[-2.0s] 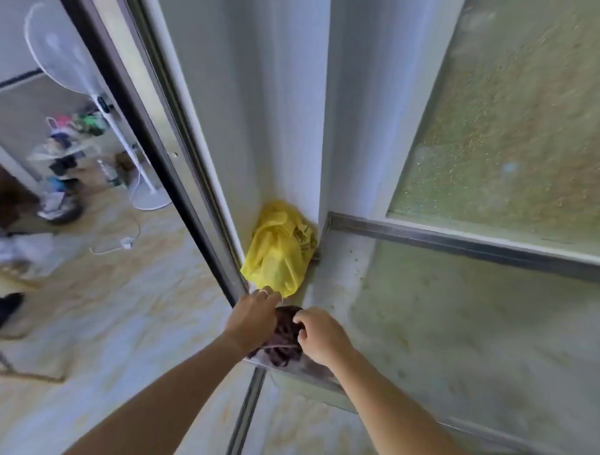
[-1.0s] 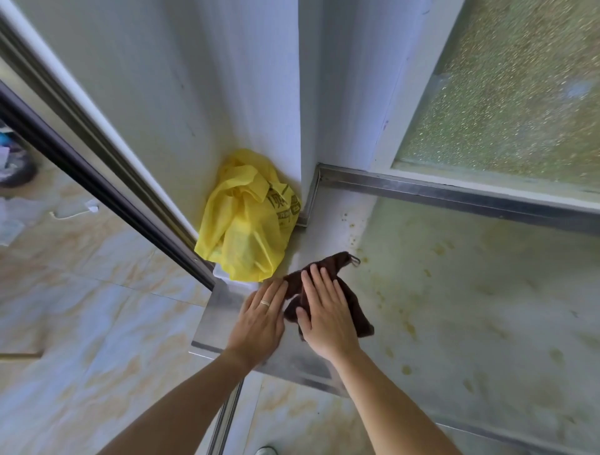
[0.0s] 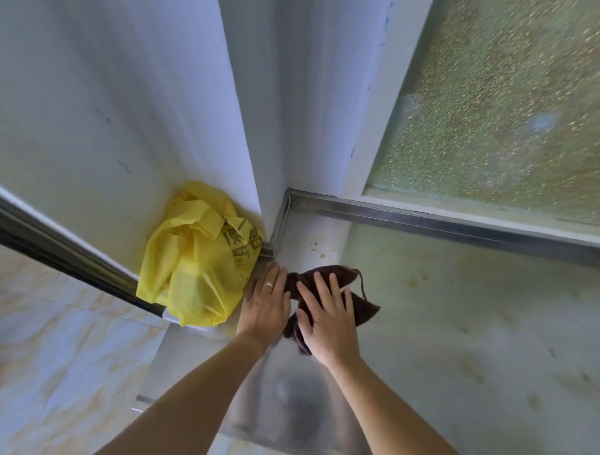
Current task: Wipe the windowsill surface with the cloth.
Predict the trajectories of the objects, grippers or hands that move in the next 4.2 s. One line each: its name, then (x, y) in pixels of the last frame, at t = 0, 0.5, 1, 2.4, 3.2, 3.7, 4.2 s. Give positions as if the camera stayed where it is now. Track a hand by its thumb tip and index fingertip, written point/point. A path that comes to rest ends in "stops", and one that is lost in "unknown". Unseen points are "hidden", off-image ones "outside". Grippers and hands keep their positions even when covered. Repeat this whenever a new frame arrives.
dark brown cloth: (328, 302) (331, 248) (451, 306) (367, 391) (434, 391) (457, 405) (598, 402)
left hand: (284, 293)/(281, 276) (288, 285)/(282, 263) (319, 299)/(316, 271) (318, 347)/(318, 316) (350, 346)/(343, 313) (401, 381)/(391, 342) (423, 383)/(408, 344)
right hand: (302, 308)/(302, 284) (309, 250)/(314, 232) (430, 304)/(436, 286) (343, 400)/(338, 366) (403, 401)/(405, 362) (437, 413)/(429, 379) (567, 396)/(567, 369)

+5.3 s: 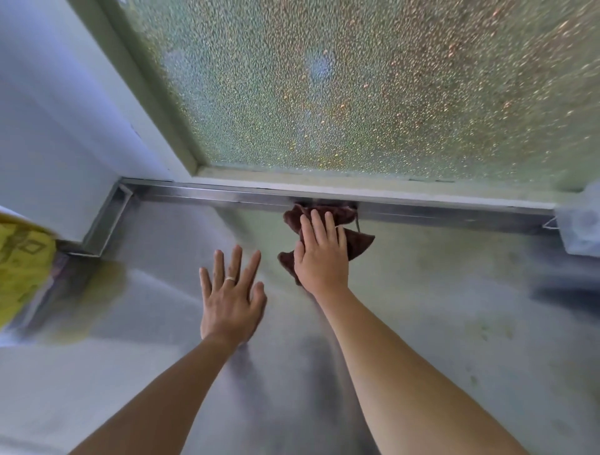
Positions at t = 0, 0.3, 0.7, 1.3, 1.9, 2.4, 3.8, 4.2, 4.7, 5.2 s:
dark brown cloth: (323, 239) (399, 247) (359, 283) (371, 308) (426, 252) (388, 403) (346, 446) (367, 436) (463, 418) outside
left hand: (258, 281)/(254, 251) (257, 282)/(253, 252) (260, 286)/(254, 254) (309, 299)/(304, 266) (317, 297)/(308, 264) (320, 347)/(311, 309) (300, 366)/(306, 331) (298, 373)/(303, 333) (302, 383)/(306, 343) (369, 378)/(368, 337)
right hand: (304, 243)/(308, 222) (378, 245)/(390, 227) (332, 283)/(343, 258) (348, 310)/(352, 281) (400, 253)/(407, 231) (360, 412)/(362, 369) outside/(319, 410) (330, 433)/(353, 397) (440, 415)/(449, 387) (434, 446)/(442, 401)

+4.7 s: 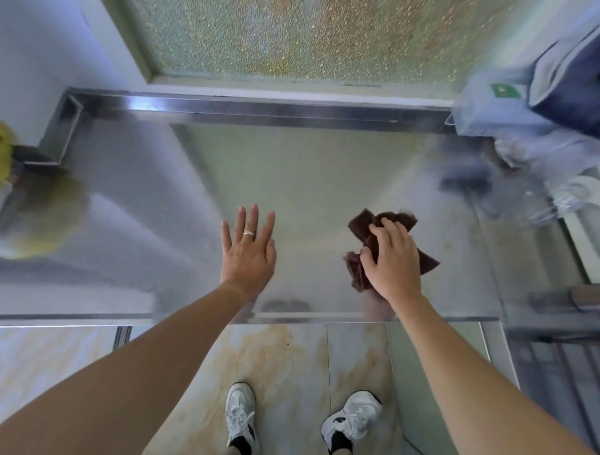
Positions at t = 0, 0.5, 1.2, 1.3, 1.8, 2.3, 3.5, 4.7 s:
dark brown cloth: (387, 249) (391, 269) (401, 172) (397, 161) (431, 155) (405, 145) (445, 205) (473, 281)
left hand: (268, 239)/(270, 213) (320, 233)/(318, 205) (355, 174)/(350, 149) (355, 173)/(350, 149) (358, 163)/(358, 137) (356, 165)/(355, 138) (365, 173)/(362, 152) (393, 229)/(390, 202)
right hand: (372, 250)/(378, 233) (367, 265)/(373, 238) (383, 165)/(384, 147) (381, 154)/(381, 136) (418, 145)/(428, 134) (392, 134)/(394, 124) (432, 203)/(433, 181) (454, 276)/(458, 250)

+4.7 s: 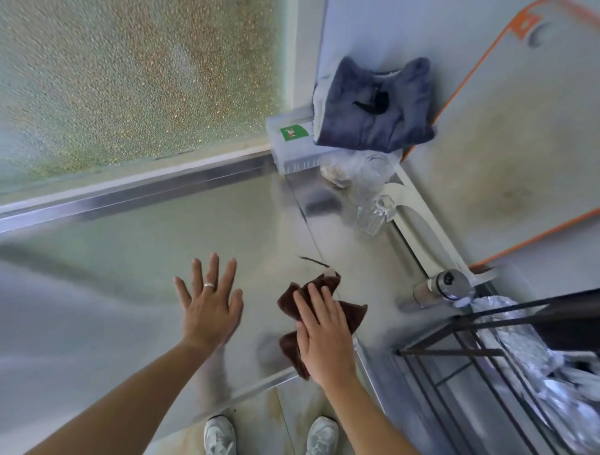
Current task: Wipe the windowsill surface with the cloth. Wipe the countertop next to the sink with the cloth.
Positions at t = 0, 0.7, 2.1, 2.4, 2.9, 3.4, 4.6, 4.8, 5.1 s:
dark brown cloth: (321, 319) (311, 223) (331, 302) (341, 245) (325, 440) outside hidden outside hidden
left hand: (236, 292)/(230, 263) (254, 263)/(247, 235) (259, 272)/(259, 244) (260, 271)/(261, 244) (270, 353)/(274, 351) outside outside outside outside
right hand: (302, 321)/(301, 292) (292, 216)/(302, 199) (313, 299)/(319, 272) (326, 239)/(334, 222) (336, 416)/(324, 393) outside unknown

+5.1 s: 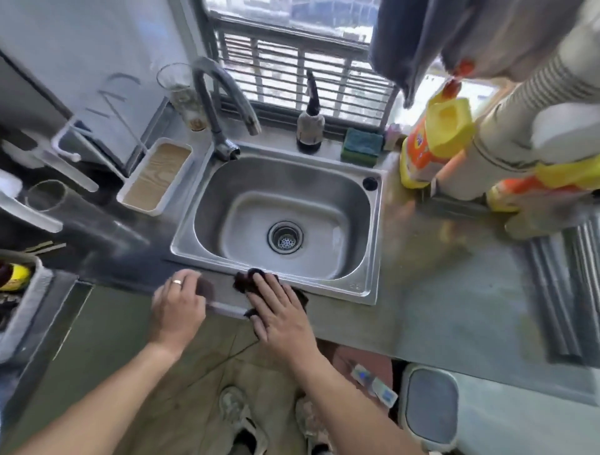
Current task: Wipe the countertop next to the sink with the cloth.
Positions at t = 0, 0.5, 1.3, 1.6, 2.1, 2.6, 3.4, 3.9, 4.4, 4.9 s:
dark brown cloth: (269, 294) (475, 321) (431, 252) (492, 275) (450, 278) (492, 266) (534, 327) (493, 280) (534, 280) (451, 238)
left hand: (195, 300)/(198, 283) (335, 308)/(337, 290) (377, 303)/(380, 271) (378, 304)/(379, 271) (401, 281)/(397, 255) (404, 280)/(399, 255) (419, 287)/(412, 264) stops
right hand: (255, 314)/(251, 290) (468, 327)/(461, 304) (408, 249)/(411, 227) (474, 268)/(483, 250) (426, 270)/(429, 246) (475, 253)/(483, 236) (508, 320)/(520, 302) (513, 278)/(518, 258) (520, 289)/(542, 274) (443, 251)/(448, 229)

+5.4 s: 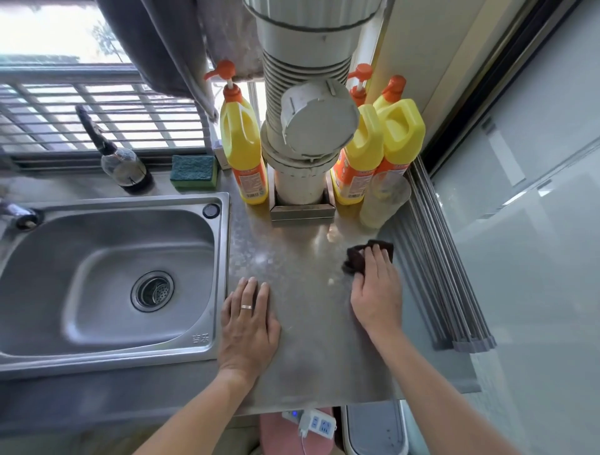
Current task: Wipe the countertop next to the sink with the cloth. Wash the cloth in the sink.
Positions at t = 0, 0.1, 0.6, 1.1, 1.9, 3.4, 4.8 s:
dark brown cloth: (368, 260) (346, 245) (365, 300) (373, 282) (170, 341) (62, 242) (77, 263)
chrome faucet handle: (28, 220) (28, 220) (28, 220) (28, 220) (28, 220) (12, 220) (2, 215)
left hand: (270, 315)/(264, 288) (270, 315)/(264, 288) (270, 319)/(262, 288) (273, 318)/(266, 281) (82, 341)/(99, 310) (12, 221)/outside (50, 247)/(106, 247)
right hand: (361, 273)/(370, 249) (337, 259)/(345, 236) (370, 323)/(364, 293) (366, 301)/(372, 275) (168, 328)/(152, 318) (54, 233)/(45, 218) (54, 244)/(62, 236)

